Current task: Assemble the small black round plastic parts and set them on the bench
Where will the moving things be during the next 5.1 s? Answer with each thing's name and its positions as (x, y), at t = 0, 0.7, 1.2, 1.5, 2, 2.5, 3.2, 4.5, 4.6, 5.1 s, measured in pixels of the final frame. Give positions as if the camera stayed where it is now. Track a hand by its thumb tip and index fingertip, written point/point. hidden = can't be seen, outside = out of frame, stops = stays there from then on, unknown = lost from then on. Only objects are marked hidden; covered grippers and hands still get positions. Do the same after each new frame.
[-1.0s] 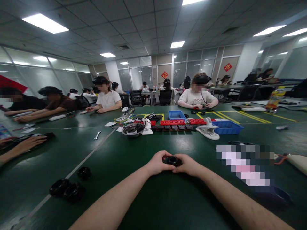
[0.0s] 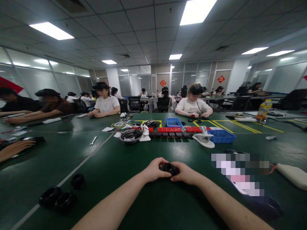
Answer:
right hand: (172, 181)/(167, 169) (172, 183)/(167, 172) (172, 183)/(168, 171) (169, 181)/(172, 170) (167, 176)/(170, 166) (172, 180)/(167, 169) (171, 179)/(169, 171) (170, 181)/(166, 164) (171, 180)/(166, 163) (171, 178)/(167, 168)

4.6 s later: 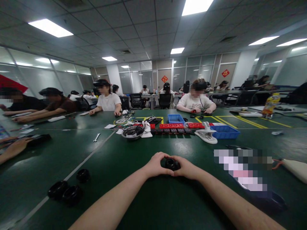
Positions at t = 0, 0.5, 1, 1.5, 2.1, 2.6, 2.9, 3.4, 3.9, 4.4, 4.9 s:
left hand: (173, 175)/(171, 159) (173, 172)/(173, 160) (173, 172)/(171, 160) (174, 172)/(171, 161) (173, 169)/(169, 159) (172, 175)/(171, 163) (173, 175)/(171, 163) (174, 173)/(171, 161) (173, 167)/(168, 158) (171, 171)/(169, 160) (171, 170)/(170, 160)
right hand: (172, 175)/(168, 159) (173, 173)/(168, 164) (173, 173)/(168, 165) (171, 174)/(173, 165) (169, 174)/(169, 160) (175, 177)/(169, 168) (174, 177)/(170, 169) (172, 176)/(173, 167) (170, 167)/(174, 163) (172, 174)/(169, 162) (172, 173)/(169, 165)

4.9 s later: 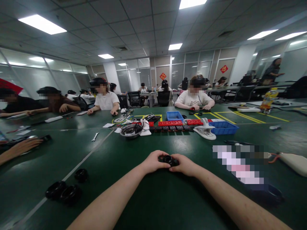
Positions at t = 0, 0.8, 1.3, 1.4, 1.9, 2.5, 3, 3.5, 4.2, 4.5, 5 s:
left hand: (170, 167)/(169, 157) (172, 167)/(168, 158) (172, 163)/(166, 156) (172, 165)/(167, 157) (171, 169)/(169, 158) (172, 169)/(169, 158) (172, 165)/(167, 158) (171, 171)/(168, 160) (172, 172)/(170, 160) (172, 171)/(169, 160) (171, 164)/(167, 157)

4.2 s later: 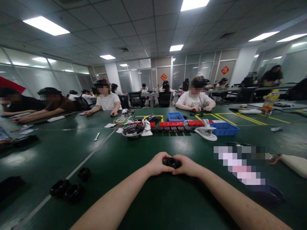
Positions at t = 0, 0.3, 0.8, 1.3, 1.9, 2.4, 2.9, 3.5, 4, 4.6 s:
left hand: (174, 172)/(171, 160) (174, 171)/(171, 160) (173, 165)/(168, 157) (172, 168)/(169, 159) (174, 173)/(171, 161) (175, 171)/(171, 160) (173, 164)/(167, 157) (171, 169)/(171, 156) stops
right hand: (174, 174)/(172, 164) (173, 174)/(172, 164) (171, 166)/(174, 161) (173, 172)/(170, 158) (176, 173)/(173, 167) (174, 173)/(174, 165) (169, 166)/(173, 162) (173, 173)/(169, 162) (175, 172)/(170, 165) (174, 172)/(172, 165)

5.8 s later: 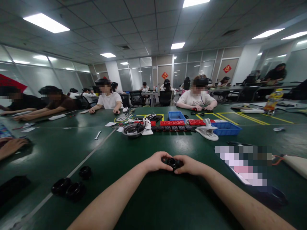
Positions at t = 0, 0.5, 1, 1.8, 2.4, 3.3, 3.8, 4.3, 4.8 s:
left hand: (172, 171)/(173, 160) (172, 171)/(173, 160) (175, 171)/(172, 160) (173, 167)/(170, 158) (172, 173)/(173, 161) (176, 172)/(172, 160) (175, 165)/(168, 159) (171, 175)/(170, 151) (173, 170)/(170, 161)
right hand: (176, 173)/(170, 164) (176, 173)/(171, 167) (176, 174)/(174, 164) (172, 174)/(170, 157) (177, 175)/(172, 167) (176, 175)/(177, 165) (171, 166)/(175, 164) (173, 167)/(174, 158) (169, 168)/(171, 160)

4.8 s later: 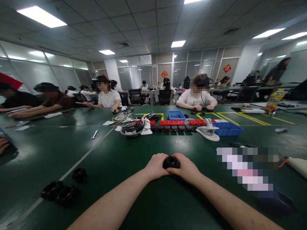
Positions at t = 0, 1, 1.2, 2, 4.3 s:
black round plastic ring housing: (171, 163) (168, 163) (164, 157) (164, 156) hidden
small black round plastic insert: (172, 160) (182, 151) (181, 151) (176, 156) (176, 157)
left hand: (173, 173)/(169, 162) (174, 170)/(170, 160) (170, 163)/(164, 155) (169, 162)/(164, 154) unknown
right hand: (169, 170)/(171, 161) (177, 154)/(179, 146) (178, 155)/(180, 149) (180, 151)/(180, 147) unknown

